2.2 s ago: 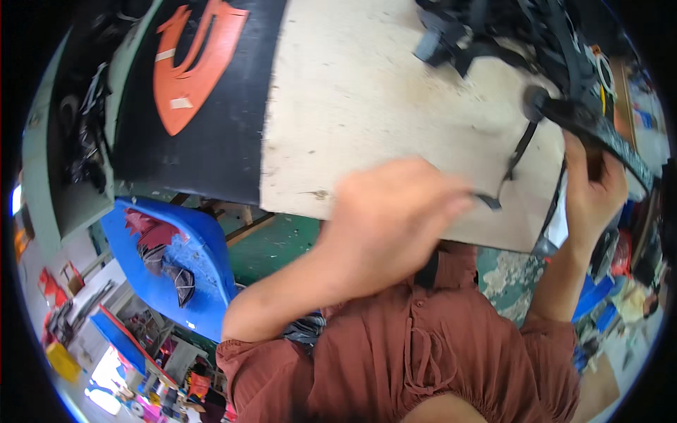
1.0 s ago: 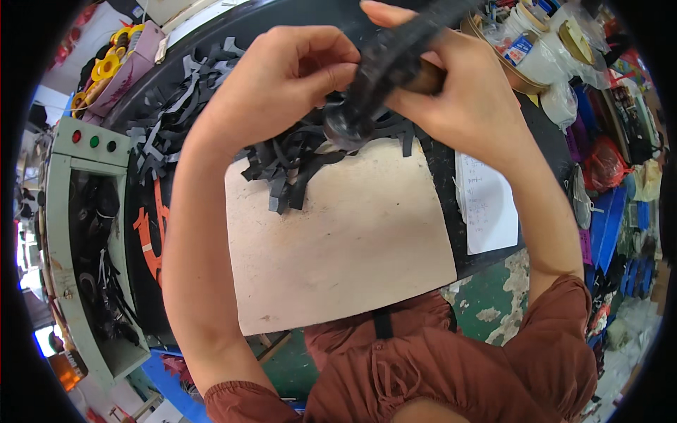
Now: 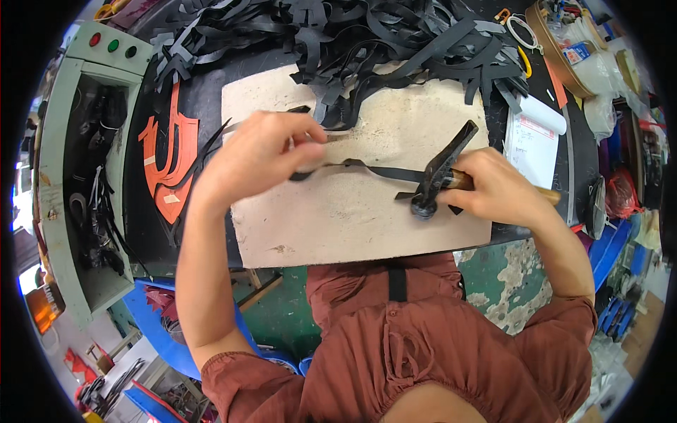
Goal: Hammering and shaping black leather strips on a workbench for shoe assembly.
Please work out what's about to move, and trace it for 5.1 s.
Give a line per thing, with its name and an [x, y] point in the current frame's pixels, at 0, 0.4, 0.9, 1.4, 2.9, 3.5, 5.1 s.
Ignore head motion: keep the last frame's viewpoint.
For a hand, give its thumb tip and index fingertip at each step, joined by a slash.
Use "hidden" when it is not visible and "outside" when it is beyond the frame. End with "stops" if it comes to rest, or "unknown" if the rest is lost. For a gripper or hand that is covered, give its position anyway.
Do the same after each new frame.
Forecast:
black hammer with wooden handle: [450, 177] [413, 71] [348, 128] [352, 114] [531, 193] [519, 187] [504, 180]
forked black leather strip: [365, 167] [362, 159] [324, 201] [364, 165] [366, 191] [377, 191] [399, 187]
left hand: [313, 151]/[314, 141] [315, 136]/[295, 111] [296, 166]/[281, 142] [325, 167]/[309, 125] [446, 216]/[449, 193] [450, 171]/[453, 160] [412, 193]/[433, 173]
right hand: [449, 195]/[452, 181] [421, 85]/[404, 65] [356, 135]/[338, 125] [343, 157]/[338, 139] [514, 201]/[523, 174] [506, 187]/[504, 158] [490, 183]/[479, 152]

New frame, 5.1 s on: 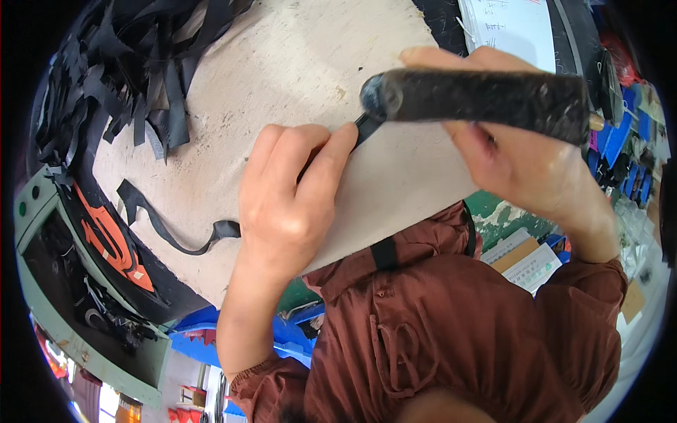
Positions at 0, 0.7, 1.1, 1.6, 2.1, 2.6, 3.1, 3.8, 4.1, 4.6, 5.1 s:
black hammer with wooden handle: [476, 100] [439, 168] [464, 26] [444, 68] [421, 100] [433, 101] [432, 129] [431, 130] [427, 141] [434, 176] [418, 171]
forked black leather strip: [301, 174] [275, 203] [297, 181] [299, 173] [310, 170] [347, 145] [342, 147] [340, 164] [343, 161] [338, 169] [316, 197]
left hand: [330, 166]/[344, 128] [306, 197]/[319, 159] [330, 146]/[338, 107] [311, 177]/[315, 141] [295, 199]/[298, 173] [334, 165]/[335, 140] [335, 166]/[338, 141] [323, 180]/[321, 155] [329, 194]/[330, 168] [323, 205]/[327, 180] [306, 217]/[297, 194]
right hand: [452, 108]/[409, 64] [427, 128]/[381, 93] [432, 64]/[388, 21] [414, 86]/[360, 55] [388, 118]/[339, 97] [408, 92]/[370, 66] [410, 109]/[366, 87] [411, 132]/[349, 111] [409, 132]/[348, 108] [405, 152]/[348, 131] [404, 160]/[345, 140]

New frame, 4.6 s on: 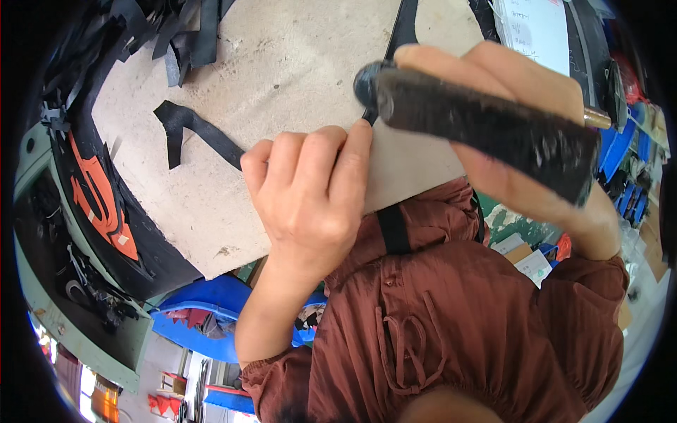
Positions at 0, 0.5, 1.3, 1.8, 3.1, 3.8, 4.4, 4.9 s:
black hammer with wooden handle: [478, 122] [461, 118] [451, 111] [444, 113] [491, 73] [481, 77] [481, 112] [484, 143]
forked black leather strip: [368, 118] [340, 147] [350, 137] [348, 141] [326, 156] [393, 106] [387, 119] [385, 123]
left hand: [346, 158]/[358, 125] [324, 170]/[322, 138] [337, 163]/[341, 150] [326, 170]/[325, 163] [322, 253]/[325, 233] [386, 132]/[385, 109] [375, 137]/[379, 114] [374, 146]/[377, 123]
right hand: [447, 101]/[399, 63] [442, 112]/[395, 73] [438, 116]/[389, 79] [445, 117]/[387, 76] [456, 87]/[417, 51] [464, 78]/[424, 40] [467, 103]/[420, 59] [465, 124]/[422, 74]

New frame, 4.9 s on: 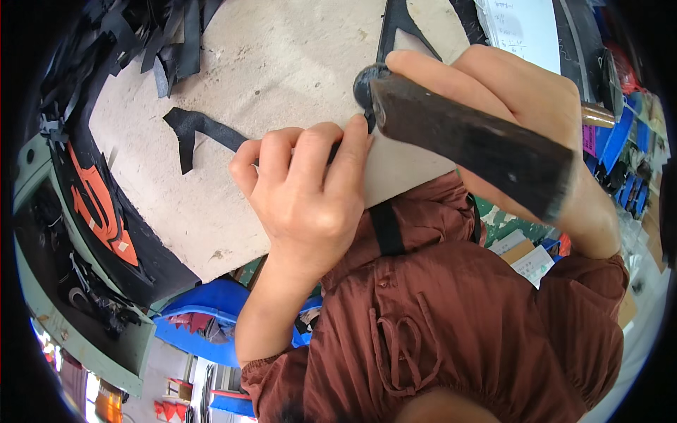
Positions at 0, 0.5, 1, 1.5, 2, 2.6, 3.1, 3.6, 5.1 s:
black hammer with wooden handle: [468, 135] [460, 133] [452, 142] [453, 141] [484, 128] [479, 130] [477, 128] [477, 145] [514, 104]
forked black leather strip: [370, 122] [364, 129] [362, 134] [361, 139] [387, 113] [382, 69] [374, 72] [384, 76] [352, 66]
left hand: [360, 145]/[359, 122] [346, 148]/[347, 126] [339, 159]/[345, 138] [326, 173]/[338, 141] [383, 153]/[383, 131] [381, 148]/[390, 118] [375, 156]/[386, 134] [376, 162]/[378, 144] [392, 134]/[394, 119]
right hand: [448, 117]/[399, 69] [444, 129]/[395, 83] [442, 127]/[389, 85] [440, 133]/[388, 96] [465, 111]/[419, 65] [475, 115]/[437, 68] [476, 131]/[432, 75] [466, 150]/[428, 95] [474, 99]/[442, 52]

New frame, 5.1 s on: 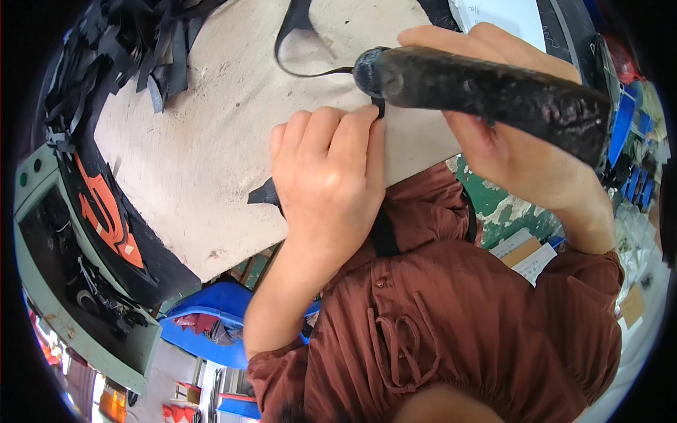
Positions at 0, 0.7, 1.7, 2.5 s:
black hammer with wooden handle: [484, 93] [464, 125] [473, 90] [457, 116]
forked black leather strip: [333, 71] [342, 63] [333, 48] [326, 60]
left hand: [373, 133]/[372, 118] [354, 157]/[366, 130] [359, 142]/[374, 111] [331, 170]/[352, 141]
right hand: [446, 93]/[403, 49] [458, 115]/[407, 73] [459, 87]/[422, 52] [445, 118]/[402, 91]

